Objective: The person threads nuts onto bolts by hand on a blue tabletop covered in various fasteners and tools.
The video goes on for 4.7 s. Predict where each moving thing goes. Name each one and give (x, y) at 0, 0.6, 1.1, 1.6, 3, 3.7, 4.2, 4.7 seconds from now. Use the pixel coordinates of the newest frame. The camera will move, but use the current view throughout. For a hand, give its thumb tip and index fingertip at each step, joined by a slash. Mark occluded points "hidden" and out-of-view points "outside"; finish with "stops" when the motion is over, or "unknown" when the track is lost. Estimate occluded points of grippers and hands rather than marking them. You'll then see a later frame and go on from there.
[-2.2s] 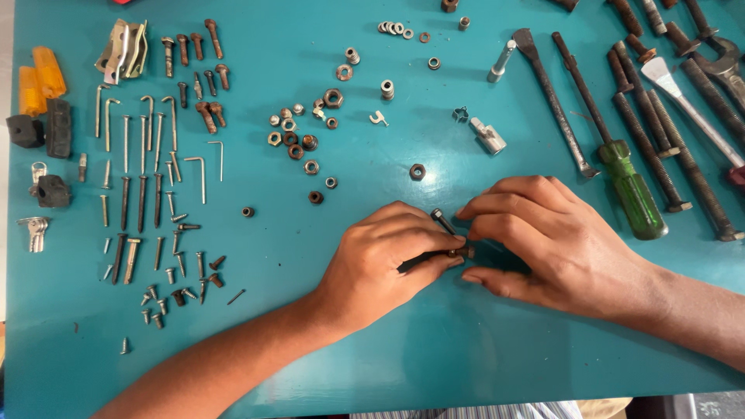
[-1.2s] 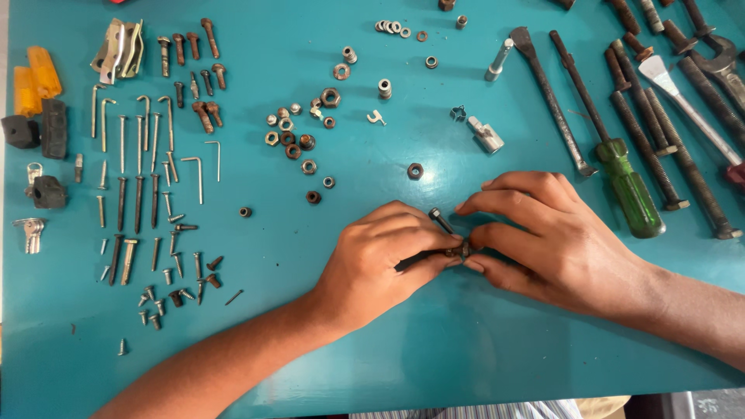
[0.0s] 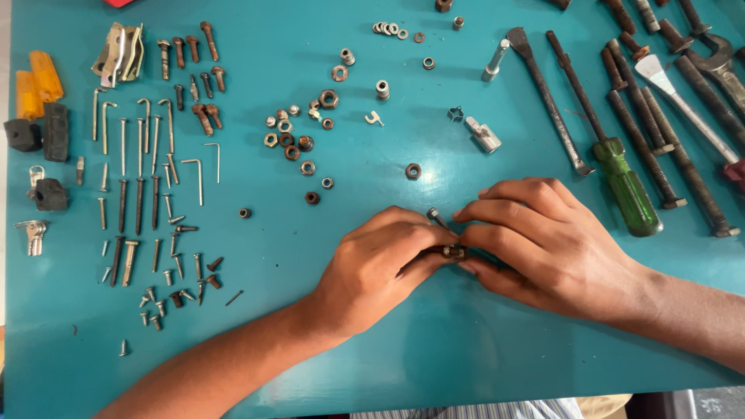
long dark bolt: (438, 250) (448, 251) (450, 253) (450, 251) (435, 239) (420, 230) (409, 224) (409, 224)
small steel nut: (447, 251) (448, 251) (447, 253) hidden hidden hidden (431, 240) (431, 240)
brass hex nut: (270, 140) (270, 140) (270, 140) (270, 140) (270, 140) (270, 140) (270, 140) (336, 194)
left hand: (449, 259)/(447, 242) (443, 254)/(437, 241) (445, 254)/(437, 246) (443, 259)/(435, 248) (426, 239)/(429, 223) (423, 264)/(431, 234) (247, 156)/(252, 143) (267, 171)/(276, 156)
right hand: (472, 270)/(469, 233) (468, 268)/(466, 235) (467, 270)/(464, 236) (464, 272)/(463, 236) (502, 219)/(504, 192) (608, 54)/(608, 50) (632, 89)/(623, 84) (618, 182)/(597, 176)

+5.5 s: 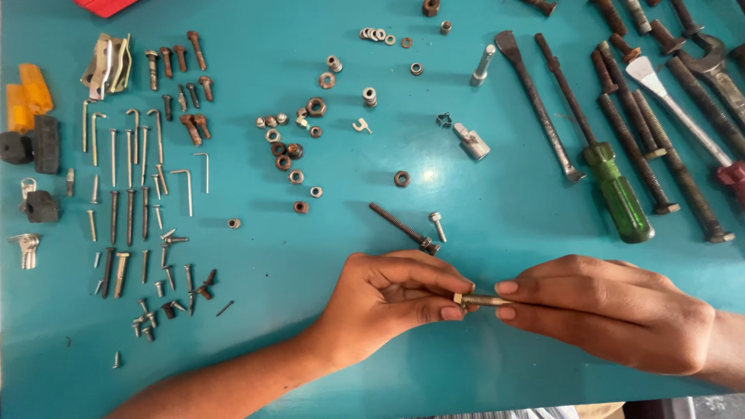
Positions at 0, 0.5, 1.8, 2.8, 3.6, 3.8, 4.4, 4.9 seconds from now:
left hand: (449, 311)/(461, 287) (454, 295)/(460, 272) (451, 319)/(463, 302) (453, 315)/(463, 292) (449, 303)/(461, 280) (450, 304)/(461, 282) (453, 316)/(465, 294) (452, 307)/(468, 291)
right hand: (538, 336)/(510, 305) (516, 331)/(514, 288) (517, 342)/(512, 294) (513, 341)/(505, 281) (504, 319)/(502, 286) (514, 310)/(510, 288) (509, 316)/(504, 286) (505, 328)/(504, 288)

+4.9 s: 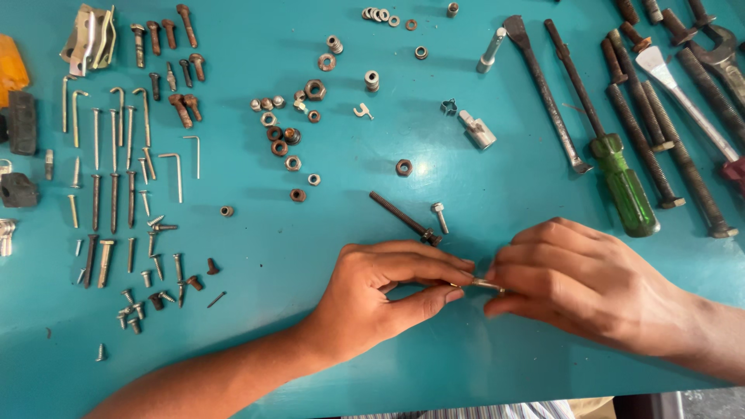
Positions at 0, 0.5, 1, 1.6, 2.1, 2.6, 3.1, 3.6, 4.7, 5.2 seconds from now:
right hand: (501, 315)/(502, 274) (499, 310)/(502, 263) (498, 303)/(502, 266) (493, 306)/(501, 268) (495, 304)/(499, 269) (501, 299)/(501, 261) (494, 307)/(497, 268) (501, 299)/(498, 264) (496, 321)/(486, 265) (492, 317)/(488, 261)

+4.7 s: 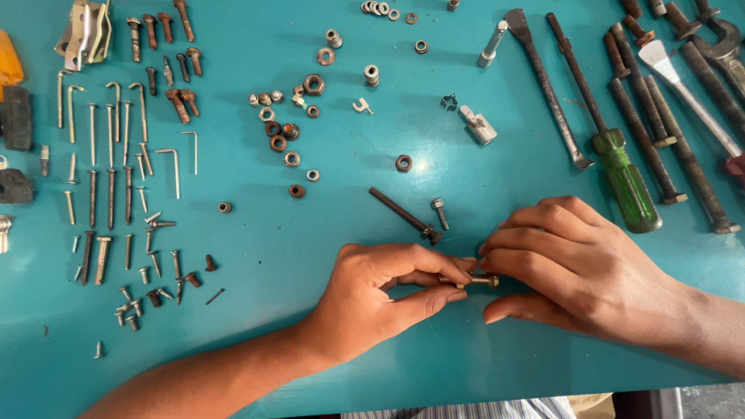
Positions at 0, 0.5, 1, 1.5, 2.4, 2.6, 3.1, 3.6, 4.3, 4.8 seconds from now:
left hand: (453, 291)/(458, 275) (452, 292)/(458, 272) (453, 292)/(458, 267) (449, 292)/(459, 262) stops
right hand: (497, 318)/(488, 261) (494, 314)/(490, 257) (493, 298)/(491, 265) (497, 304)/(496, 264) (499, 304)/(488, 264) (491, 311)/(487, 259) (497, 298)/(488, 260) (497, 305)/(484, 263) stops

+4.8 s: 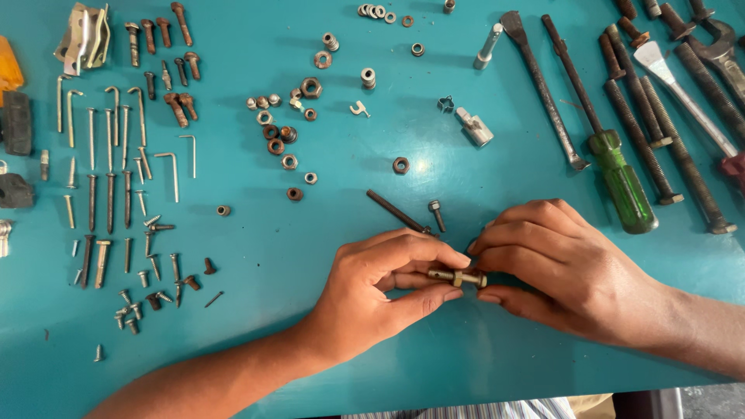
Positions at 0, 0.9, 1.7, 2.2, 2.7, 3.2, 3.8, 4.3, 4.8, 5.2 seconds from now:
brass hex bolt: (458, 277) (456, 281) (457, 281) (455, 281) (453, 279) (452, 279) (452, 282) (450, 282) (460, 288) (392, 193)
left hand: (447, 292)/(460, 261) (455, 298)/(461, 266) (451, 292)/(459, 269) (449, 294)/(457, 271) (450, 291)/(456, 269) (452, 292)/(458, 270) (455, 296)/(461, 273) (454, 296)/(460, 273) (457, 297)/(462, 277) (391, 205)/(398, 182)
right hand: (492, 305)/(483, 266) (490, 305)/(480, 265) (483, 305)/(480, 264) (483, 319)/(476, 263) (481, 314)/(481, 255) (485, 297)/(482, 263) (483, 306)/(474, 260) (482, 308)/(473, 259) (476, 301)/(471, 263) (552, 211)/(559, 185)

